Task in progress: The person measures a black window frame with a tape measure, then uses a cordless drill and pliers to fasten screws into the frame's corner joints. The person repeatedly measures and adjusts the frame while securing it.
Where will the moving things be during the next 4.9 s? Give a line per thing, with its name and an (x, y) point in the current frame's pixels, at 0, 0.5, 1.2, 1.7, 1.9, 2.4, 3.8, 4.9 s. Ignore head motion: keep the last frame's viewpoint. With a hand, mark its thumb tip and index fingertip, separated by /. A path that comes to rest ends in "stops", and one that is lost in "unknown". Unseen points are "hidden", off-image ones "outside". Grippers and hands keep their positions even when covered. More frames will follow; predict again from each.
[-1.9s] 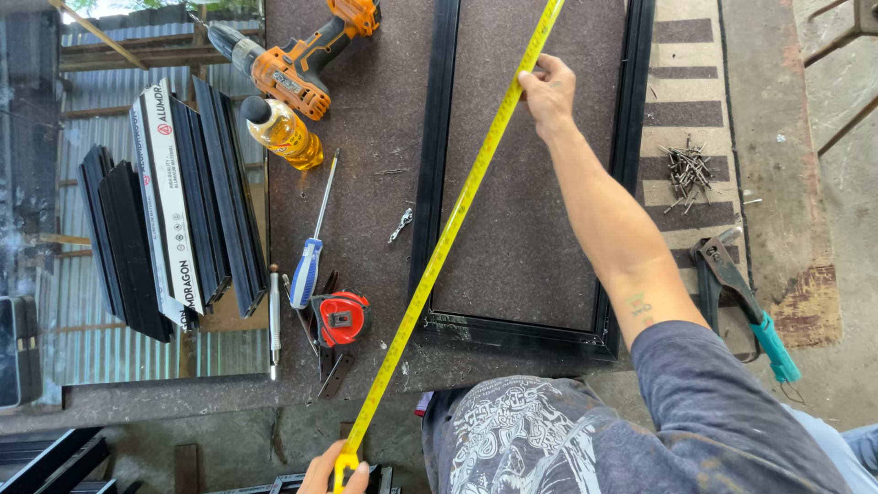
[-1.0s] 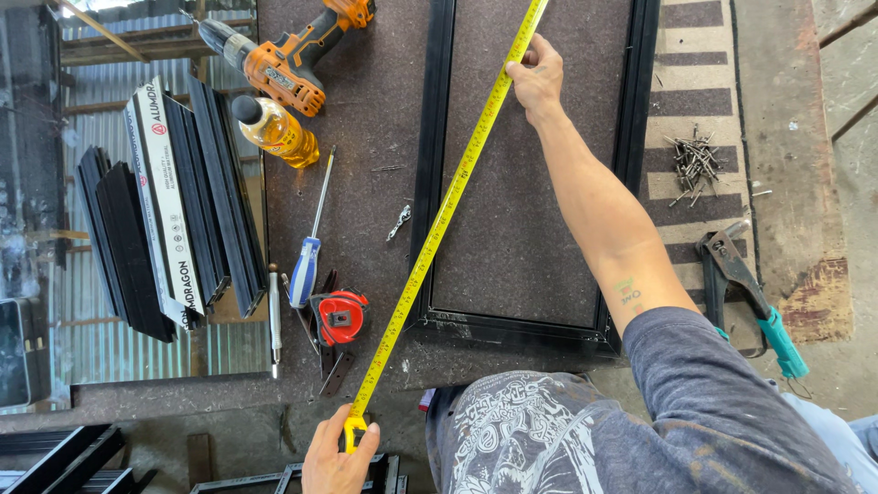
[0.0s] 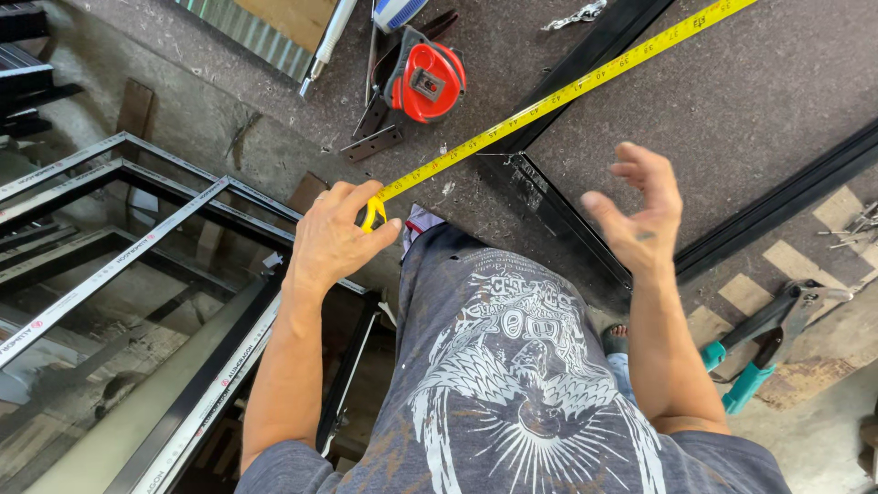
yellow and black tape measure: (372, 214) (374, 213) (424, 268) (660, 345) (658, 369) (625, 395) (583, 400) (584, 398)
black rectangular window frame: (679, 137) (679, 137) (679, 137) (679, 137) (679, 137) (842, 104) (734, 136) (768, 152)
left hand: (395, 227)/(377, 187) (397, 226)/(378, 187) (438, 282)/(433, 251) (677, 366)/(676, 320) (681, 406)/(656, 349) (659, 306)/(703, 273) (623, 292)/(659, 264) (624, 292)/(662, 260)
right hand: (585, 195)/(626, 146) (540, 226)/(572, 167) (588, 221)/(623, 175) (680, 315)/(680, 294) (670, 336)/(674, 315) (647, 373)/(649, 352) (599, 371)/(589, 352) (599, 369)/(586, 350)

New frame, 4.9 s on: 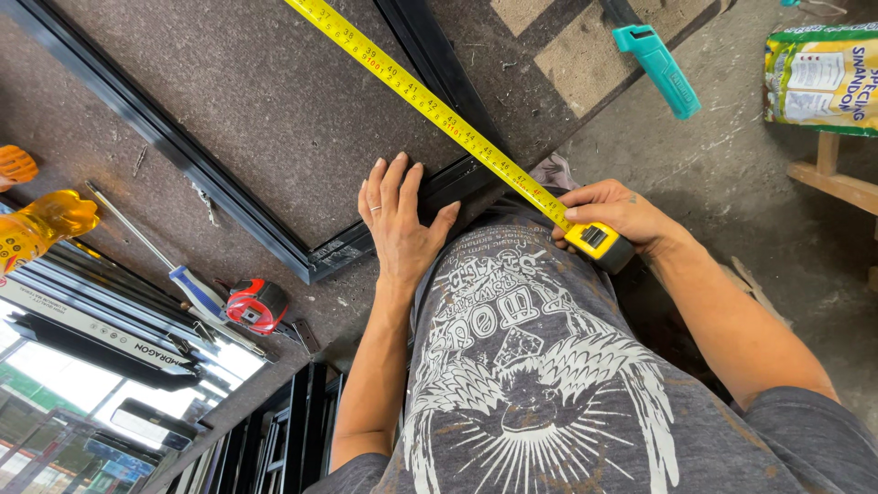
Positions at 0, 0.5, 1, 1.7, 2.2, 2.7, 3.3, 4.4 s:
yellow and black tape measure: (599, 243) (595, 245) (593, 239) (527, 179) (451, 139) (388, 181) (155, 149) hidden
black rectangular window frame: (268, 103) (262, 90) (253, 98) outside outside outside outside (209, 0)
left hand: (454, 206)/(418, 167) (453, 206)/(420, 167) (453, 200)/(420, 164) (468, 176)/(427, 140) (416, 180)/(403, 127) (412, 221)/(342, 141) (183, 130)/(84, 124) outside
right hand: (572, 213)/(552, 209) (570, 215)/(550, 211) (569, 209)/(550, 203) (496, 134)/(480, 127) (422, 75)/(410, 79) (387, 121)/(362, 115) (550, 61)/outside (540, 74)/(580, 10)

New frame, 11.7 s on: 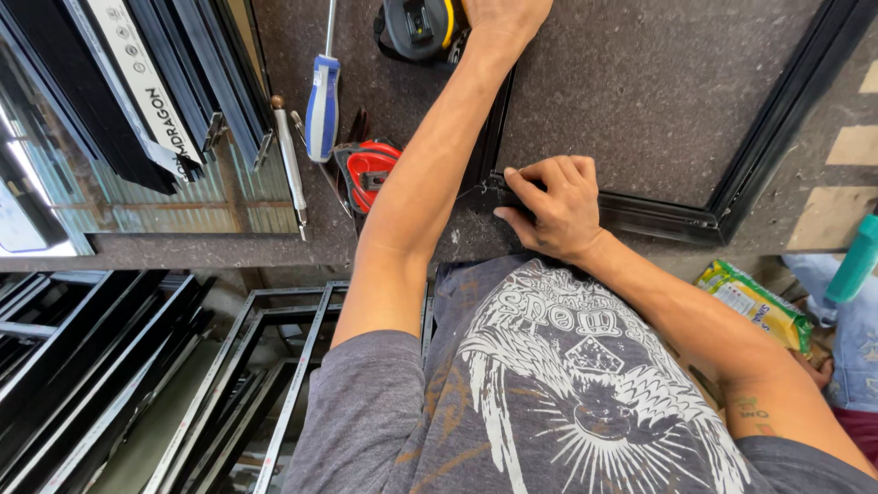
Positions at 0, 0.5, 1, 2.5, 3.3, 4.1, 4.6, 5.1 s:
yellow and black tape measure: (418, 27) (418, 27) (418, 27) (418, 27) (418, 27) (418, 27) (457, 29) (553, 252)
black rectangular window frame: (652, 103) (767, 4) outside outside outside (755, 76) (654, 153) (654, 153)
right hand: (500, 213)/(509, 176) (502, 208)/(511, 167) (506, 204)/(519, 163) (753, 153)/(802, 137) (729, 152)/(797, 136) (734, 151)/(793, 127) (779, 162)/(858, 133) (584, 257)/(577, 230)

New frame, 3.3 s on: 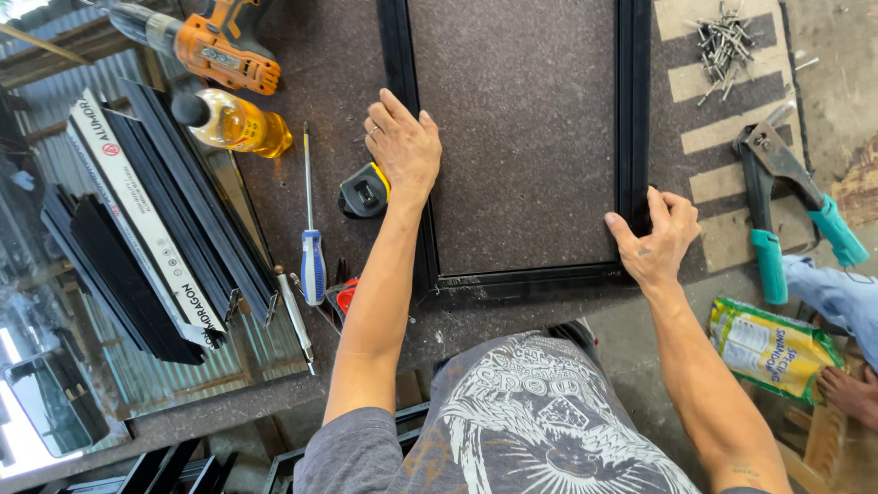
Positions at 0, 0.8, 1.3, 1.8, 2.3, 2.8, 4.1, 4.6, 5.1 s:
yellow and black tape measure: (365, 192) (365, 192) (378, 200) (489, 339) (385, 395) (397, 387) (383, 389) (370, 390) (384, 386)
black rectangular window frame: (521, 144) (508, 202) (444, 265) stops
left hand: (426, 118)/(382, 93) (423, 121)/(394, 113) (387, 226)/(363, 170) (502, 374)/(467, 290) (407, 412)/(403, 366) (409, 402)/(396, 362) (398, 382)/(377, 364) (386, 388)/(362, 370) (398, 381)/(368, 365)
right hand: (608, 221)/(648, 197) (613, 219)/(641, 193) (642, 219)/(681, 185) (514, 335)/(504, 315) (695, 198)/(696, 200) (519, 180)/(520, 186) (451, 20)/(448, 20) (445, 148)/(444, 136) (467, 303)/(451, 256)

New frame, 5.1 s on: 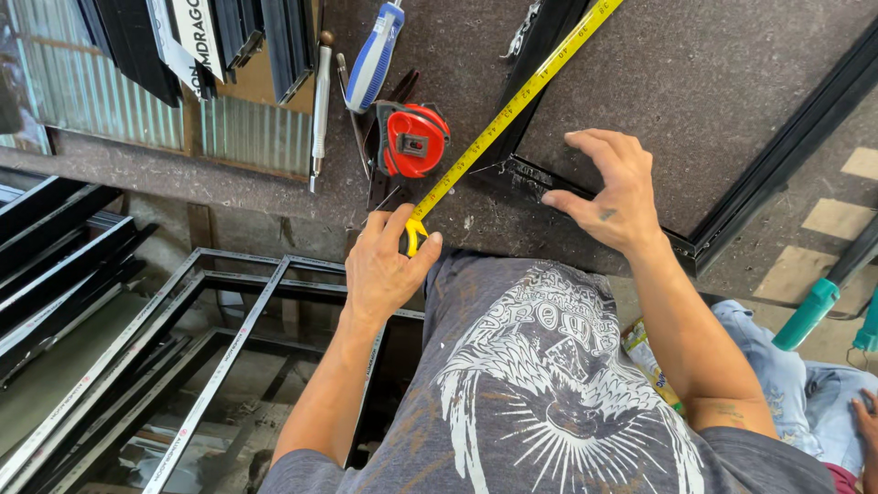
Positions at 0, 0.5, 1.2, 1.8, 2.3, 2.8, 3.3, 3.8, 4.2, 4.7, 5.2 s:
yellow and black tape measure: (413, 237) (414, 236) (414, 235) (412, 237) (413, 239) (412, 242) (413, 234) (411, 235) (411, 245) (408, 246) (411, 256)
black rectangular window frame: (679, 117) (667, 113) (669, 111) (663, 111) (660, 113) (701, 92) (706, 65) (670, 107) (699, 73) (689, 84) (691, 82)
left hand: (437, 239)/(409, 208) (439, 239)/(410, 207) (438, 237)/(410, 207) (436, 238)/(409, 208) (436, 239)/(409, 211) (435, 241)/(410, 213) (435, 235)/(409, 209) (432, 237)/(406, 211) (434, 238)/(406, 212) (431, 249)/(404, 226) (434, 255)/(408, 230)
right hand: (549, 200)/(571, 139) (527, 210)/(555, 142) (512, 206)/(532, 159) (507, 209)/(524, 163) (504, 214)/(524, 165) (597, 183)/(623, 150) (786, 106)/(854, 87) (780, 133)/(836, 108) (762, 130)/(821, 112) stops

